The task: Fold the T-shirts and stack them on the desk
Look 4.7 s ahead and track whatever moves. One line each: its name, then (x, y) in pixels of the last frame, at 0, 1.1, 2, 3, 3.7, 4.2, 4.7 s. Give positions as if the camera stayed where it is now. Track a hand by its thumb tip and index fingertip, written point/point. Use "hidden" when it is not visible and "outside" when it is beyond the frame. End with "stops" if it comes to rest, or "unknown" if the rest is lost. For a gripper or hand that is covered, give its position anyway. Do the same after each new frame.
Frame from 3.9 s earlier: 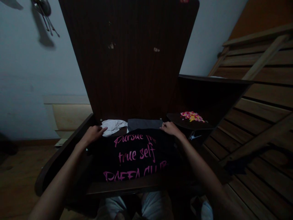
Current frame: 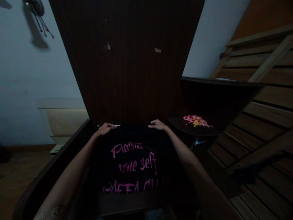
left hand: (117, 126)/(114, 131) (95, 137)/(97, 132) (88, 139)/(88, 137) (112, 134)/(114, 130) (103, 133)/(99, 132) (107, 133)/(102, 137) (103, 131)/(99, 132)
right hand: (148, 126)/(150, 126) (133, 135)/(133, 129) (110, 150)/(111, 136) (128, 138)/(123, 134) (119, 143)/(122, 137) (120, 150)/(118, 147) (120, 154)/(116, 149)

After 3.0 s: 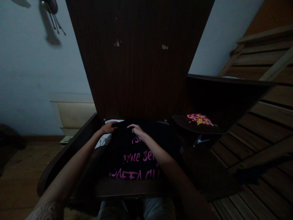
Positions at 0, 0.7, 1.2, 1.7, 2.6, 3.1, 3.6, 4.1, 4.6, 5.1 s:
black T-shirt with pink lettering: (140, 155) (140, 156) (140, 156) (140, 156) (139, 155) (137, 151) (135, 159) (135, 164) stops
left hand: (117, 128)/(119, 124) (108, 127)/(105, 126) (113, 127)/(108, 130) (109, 124)/(105, 126) (105, 152)/(99, 159) (94, 149)/(93, 148) (83, 160)/(80, 164) (97, 156)/(96, 149) (116, 142)/(116, 142) (125, 139)/(122, 137)
right hand: (132, 132)/(127, 128) (124, 136)/(126, 131) (124, 143)/(123, 140) (125, 146)/(121, 141) (178, 157)/(185, 166) (186, 153)/(185, 153) (184, 165)/(183, 160) (181, 161)/(183, 159) (182, 149)/(183, 150) (183, 148)/(185, 147)

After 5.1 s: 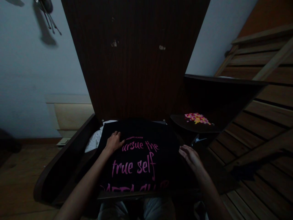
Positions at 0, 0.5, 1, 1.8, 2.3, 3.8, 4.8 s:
left hand: (124, 140)/(120, 138) (124, 134)/(122, 140) (122, 135)/(121, 136) (121, 147)/(121, 146) (124, 141)/(127, 144) (141, 139)/(142, 136) (149, 129)/(149, 128)

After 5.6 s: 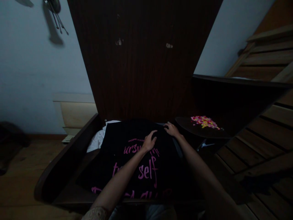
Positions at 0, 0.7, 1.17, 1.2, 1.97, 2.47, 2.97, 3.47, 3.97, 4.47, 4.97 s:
left hand: (156, 138)/(157, 131) (158, 144)/(157, 136) (154, 143)/(152, 135) (154, 143)/(152, 135) (112, 129)/(111, 126) (110, 127)/(108, 129) (110, 126)/(108, 128) (109, 126)/(107, 123) (117, 127)/(118, 127) (118, 129)/(120, 127) (123, 131)/(124, 128)
right hand: (165, 129)/(163, 127) (168, 128)/(168, 129) (169, 128)/(169, 127) (169, 129)/(169, 128) (167, 129)/(168, 130) (165, 127)/(167, 129) (166, 127)/(167, 129) (161, 128)/(163, 127) (152, 136)/(151, 135) (153, 145)/(153, 141) (158, 149)/(155, 142)

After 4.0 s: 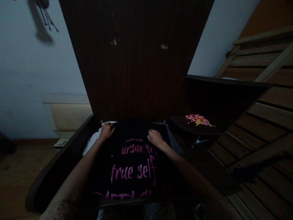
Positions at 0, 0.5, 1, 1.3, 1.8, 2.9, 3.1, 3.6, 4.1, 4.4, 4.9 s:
left hand: (114, 128)/(115, 128) (115, 130)/(117, 128) (120, 132)/(121, 129) (145, 139)/(147, 137) (150, 138)/(149, 138) (112, 131)/(113, 128) (109, 132)/(111, 129) (124, 124)/(125, 121) (124, 120)/(125, 121) (125, 119)/(124, 121) (125, 117)/(123, 119)
right hand: (149, 135)/(149, 135) (151, 144)/(150, 141) (155, 148)/(152, 141) (156, 147)/(154, 142) (155, 152)/(151, 150) (148, 150)/(147, 141) (148, 150)/(146, 142) (148, 126)/(147, 124) (148, 124)/(147, 124) (150, 123)/(148, 123) (149, 120)/(150, 121)

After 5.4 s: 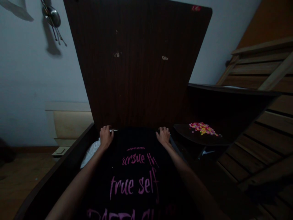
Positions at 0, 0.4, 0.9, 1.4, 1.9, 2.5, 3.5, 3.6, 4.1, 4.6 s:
left hand: (112, 129)/(111, 128) (107, 138)/(104, 137) (109, 134)/(106, 138) (111, 130)/(110, 131) (138, 135)/(137, 136) (138, 141)/(139, 139) (134, 147)/(135, 144) (134, 146)/(135, 143) (135, 136)/(129, 135) (141, 145)/(139, 145)
right hand: (157, 132)/(159, 131) (166, 137)/(168, 138) (166, 134)/(166, 137) (163, 133)/(168, 136) (140, 135)/(143, 135) (140, 138)/(140, 139) (138, 146)/(130, 144) (136, 146)/(131, 143) (132, 134)/(134, 133) (137, 114)/(139, 116)

